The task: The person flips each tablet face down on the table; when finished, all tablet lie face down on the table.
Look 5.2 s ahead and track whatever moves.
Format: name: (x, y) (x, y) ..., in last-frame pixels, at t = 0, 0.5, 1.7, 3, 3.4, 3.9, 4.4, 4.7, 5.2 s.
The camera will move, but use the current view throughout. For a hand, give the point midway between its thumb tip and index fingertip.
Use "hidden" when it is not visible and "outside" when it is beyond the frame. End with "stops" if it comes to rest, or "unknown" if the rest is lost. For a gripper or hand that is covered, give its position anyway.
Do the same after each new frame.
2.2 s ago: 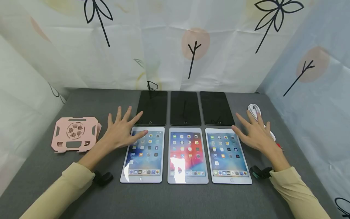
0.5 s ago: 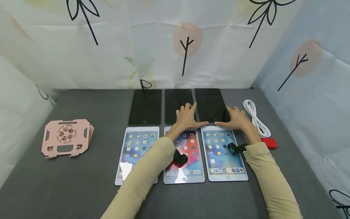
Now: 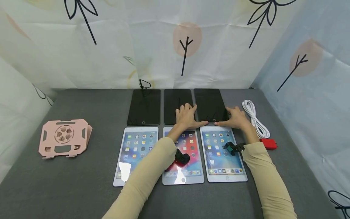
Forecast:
black tablet with gray back: (211, 105) (211, 105) (212, 102) (218, 97) (216, 96) (214, 96) (212, 95) (211, 95) (208, 96)
left hand: (201, 113) (202, 114) (203, 115) (213, 114) (212, 114) (210, 109) (209, 101) (212, 97) (212, 96)
right hand: (222, 115) (222, 115) (222, 110) (228, 101) (224, 101) (222, 100) (218, 100) (216, 100) (208, 109)

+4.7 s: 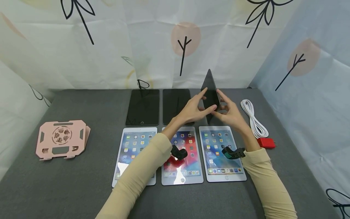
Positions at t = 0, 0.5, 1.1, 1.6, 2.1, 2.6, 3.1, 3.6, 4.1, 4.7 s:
black tablet with gray back: (209, 95) (206, 95) (204, 95) (201, 95) (199, 97) (198, 101) (201, 104) (206, 105) (209, 105) (210, 105)
left hand: (210, 97) (211, 96) (206, 96) (201, 97) (196, 98) (192, 103) (191, 108) (197, 109) (200, 112) (199, 113)
right hand: (215, 100) (207, 109) (206, 117) (206, 117) (205, 118) (208, 118) (212, 118) (218, 118) (222, 118) (222, 118)

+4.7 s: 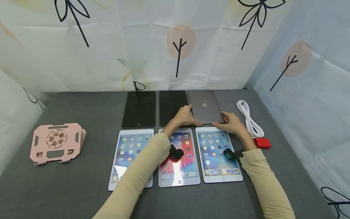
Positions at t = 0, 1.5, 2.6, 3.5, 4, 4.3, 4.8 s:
left hand: (196, 114) (195, 113) (162, 116) (163, 117) (164, 117) stops
right hand: (218, 118) (216, 118) (190, 118) (187, 119) (188, 117) stops

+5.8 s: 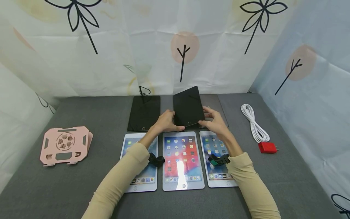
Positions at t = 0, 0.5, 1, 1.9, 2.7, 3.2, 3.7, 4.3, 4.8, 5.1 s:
black tablet with gray back: (189, 107) (191, 106) (193, 104) (195, 102) (194, 101) (194, 100) (192, 100) (190, 100) (188, 100) (186, 100)
left hand: (179, 122) (182, 121) (185, 120) (190, 119) (191, 119) (191, 118) (192, 107) (192, 105) (189, 106) (186, 106)
right hand: (200, 115) (202, 112) (203, 110) (202, 107) (200, 107) (198, 107) (195, 106) (191, 109) (189, 120) (188, 120)

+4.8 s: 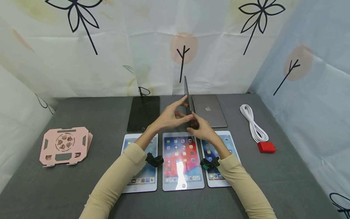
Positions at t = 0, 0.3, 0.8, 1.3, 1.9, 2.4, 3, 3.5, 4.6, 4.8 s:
black tablet with gray back: (188, 100) (185, 100) (182, 102) (178, 106) (174, 110) (177, 110) stops
left hand: (188, 106) (186, 106) (180, 108) (172, 109) (162, 114) (164, 116) (167, 117) (168, 119) stops

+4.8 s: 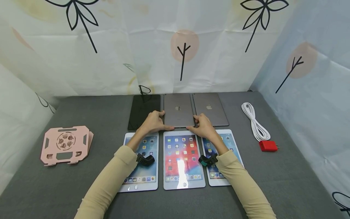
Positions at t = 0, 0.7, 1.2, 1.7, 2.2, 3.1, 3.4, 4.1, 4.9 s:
black tablet with gray back: (145, 112) (145, 112) (145, 112) (145, 112) (145, 112) (145, 110) (146, 108) (156, 105) (164, 104)
left hand: (168, 120) (165, 118) (145, 116) (132, 120) (132, 122) (133, 121) (134, 121) (147, 120) (156, 120)
right hand: (190, 122) (184, 120) (170, 119) (157, 123) (155, 124) (153, 119) (155, 115) (163, 112) (169, 109)

